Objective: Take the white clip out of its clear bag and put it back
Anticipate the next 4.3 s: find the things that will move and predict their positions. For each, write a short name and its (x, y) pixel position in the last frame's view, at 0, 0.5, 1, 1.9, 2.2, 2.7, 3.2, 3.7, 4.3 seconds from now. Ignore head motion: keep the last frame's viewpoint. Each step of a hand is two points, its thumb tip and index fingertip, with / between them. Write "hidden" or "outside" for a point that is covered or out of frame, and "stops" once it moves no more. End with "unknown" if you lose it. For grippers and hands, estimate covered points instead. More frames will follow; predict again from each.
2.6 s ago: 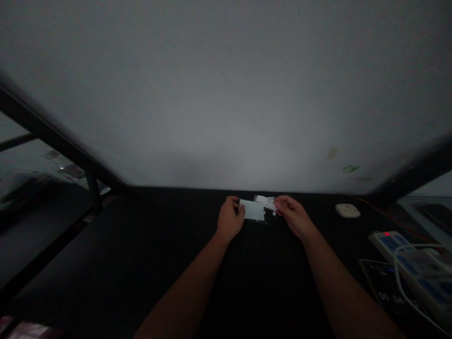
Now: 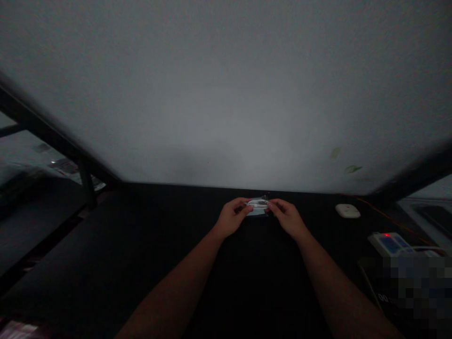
white clip: (257, 204) (259, 210) (258, 204) (256, 206) (261, 205) (276, 196) (278, 193) (270, 199) (261, 203)
clear plastic bag with backing card: (255, 210) (255, 210) (255, 210) (255, 210) (252, 207) (259, 207) (251, 199) (256, 205) (256, 204)
left hand: (253, 206)/(252, 203) (252, 203)/(246, 220) (250, 203)/(251, 208) (253, 211)/(250, 204) (256, 216)/(250, 199) (258, 222)/(254, 206) (251, 209)/(242, 200) (255, 215)/(246, 204) (252, 209)/(251, 200)
right hand: (267, 202)/(264, 204) (266, 202)/(269, 213) (265, 205)/(265, 200) (265, 205)/(263, 202) (268, 204)/(268, 201) (285, 193)/(286, 191) (286, 191)/(287, 191) (278, 195)/(276, 194) (268, 203)/(265, 198)

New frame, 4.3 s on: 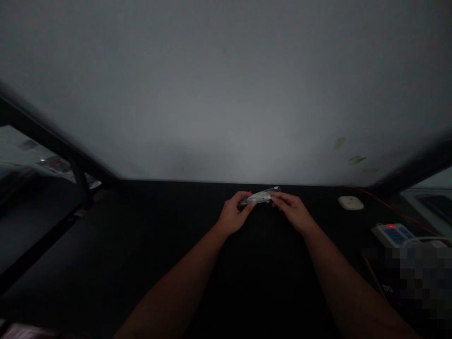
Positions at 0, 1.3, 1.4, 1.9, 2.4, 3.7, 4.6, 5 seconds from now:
left hand: (254, 203)/(252, 195) (257, 204)/(255, 206) (258, 205)/(255, 206) (259, 205)/(252, 203) (258, 204)/(251, 203) (259, 207)/(252, 206) stops
right hand: (270, 197)/(267, 192) (269, 199)/(265, 197) (268, 199)/(265, 197) (270, 200)/(267, 195) (272, 196)/(265, 192) (270, 200)/(266, 196) (269, 200)/(265, 198) (270, 201)/(267, 208)

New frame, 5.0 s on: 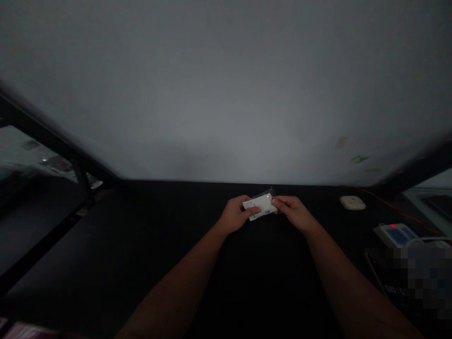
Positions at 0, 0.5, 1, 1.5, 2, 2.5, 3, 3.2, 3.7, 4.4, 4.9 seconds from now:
left hand: (261, 208)/(255, 208) (256, 201)/(255, 198) (256, 203)/(257, 200) (254, 208)/(255, 200) (254, 204)/(246, 190) (237, 244)/(224, 212) (199, 295)/(193, 264) (197, 304)/(192, 272) (193, 310)/(193, 282) (196, 306)/(188, 274) (220, 262)/(213, 231)
right hand: (271, 200)/(268, 208) (271, 196)/(268, 197) (273, 195)/(267, 194) (267, 200)/(264, 197) (280, 189)/(284, 182) (287, 234)/(294, 210) (321, 318)/(327, 275) (328, 335)/(333, 290) (328, 336)/(323, 293) (323, 336)/(328, 292) (291, 268)/(290, 241)

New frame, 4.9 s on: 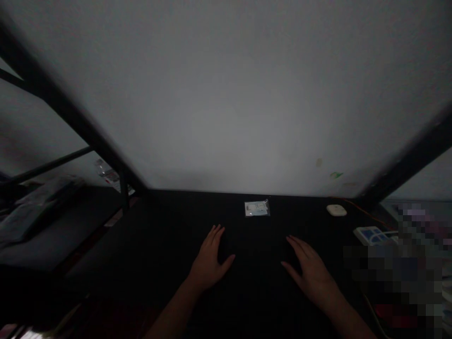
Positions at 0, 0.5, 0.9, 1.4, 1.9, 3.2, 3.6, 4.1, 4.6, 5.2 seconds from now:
left hand: (230, 254)/(224, 228) (245, 220)/(239, 199) (250, 215)/(247, 199) (247, 209)/(248, 201) (246, 203)/(246, 206) stops
right hand: (285, 259)/(285, 238) (265, 219)/(264, 200) (262, 211)/(260, 199) (263, 206)/(258, 200) (259, 206)/(263, 199) (268, 207)/(262, 208) (267, 203)/(261, 202) (268, 200)/(265, 206) (262, 205)/(261, 201) (257, 213)/(257, 212)

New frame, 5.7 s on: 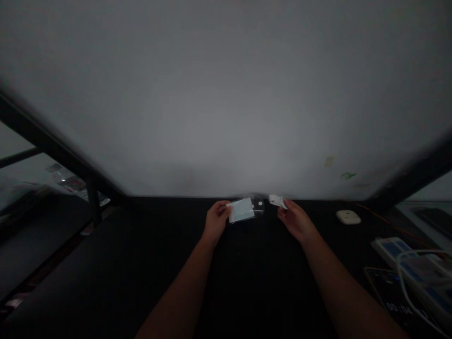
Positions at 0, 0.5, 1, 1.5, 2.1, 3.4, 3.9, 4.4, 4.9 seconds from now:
white clip: (278, 201) (260, 214) (256, 215) (255, 213) (254, 214) (255, 214) (268, 202) (265, 205) (256, 217)
clear plastic bag with backing card: (244, 209) (254, 225) (254, 225) (254, 225) (254, 225) (254, 225) (252, 220) (247, 212) (254, 219)
left hand: (233, 205)/(230, 203) (245, 214)/(243, 206) (248, 219)/(247, 211) (247, 218)/(247, 210) (244, 211)/(245, 221) (248, 219)/(245, 208) (255, 232)/(249, 211) (250, 222)/(243, 207) (255, 226)/(252, 210)
right hand: (284, 199)/(282, 203) (265, 211)/(266, 210) (261, 214)/(261, 211) (264, 214)/(261, 209) (261, 213)/(261, 219) (263, 214)/(262, 210) (277, 201)/(276, 199) (272, 203)/(271, 201) (260, 216)/(262, 218)

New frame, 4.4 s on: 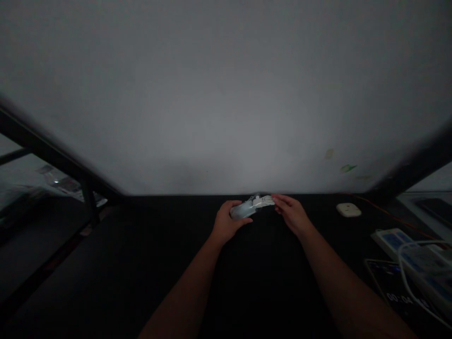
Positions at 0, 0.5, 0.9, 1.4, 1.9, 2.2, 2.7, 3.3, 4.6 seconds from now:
white clip: (264, 201) (256, 213) hidden hidden hidden hidden hidden (252, 211) (251, 212)
clear plastic bag with backing card: (246, 208) (254, 215) (251, 206) (252, 208) (253, 210) (253, 210) (253, 209) (252, 213) (251, 215)
left hand: (250, 218)/(241, 204) (254, 222)/(251, 206) (248, 210)/(245, 205) (249, 210)/(246, 206) (251, 211)/(248, 207) (252, 212)/(250, 207) (251, 212)/(249, 206) (247, 214)/(245, 205) (235, 247)/(229, 225)
right hand: (271, 199)/(270, 196) (260, 212)/(262, 213) (271, 196)/(263, 200) (265, 203)/(260, 200) (262, 206)/(260, 212) (263, 204)/(261, 211) (263, 203)/(261, 208) (258, 210)/(255, 207) (264, 202)/(265, 194)

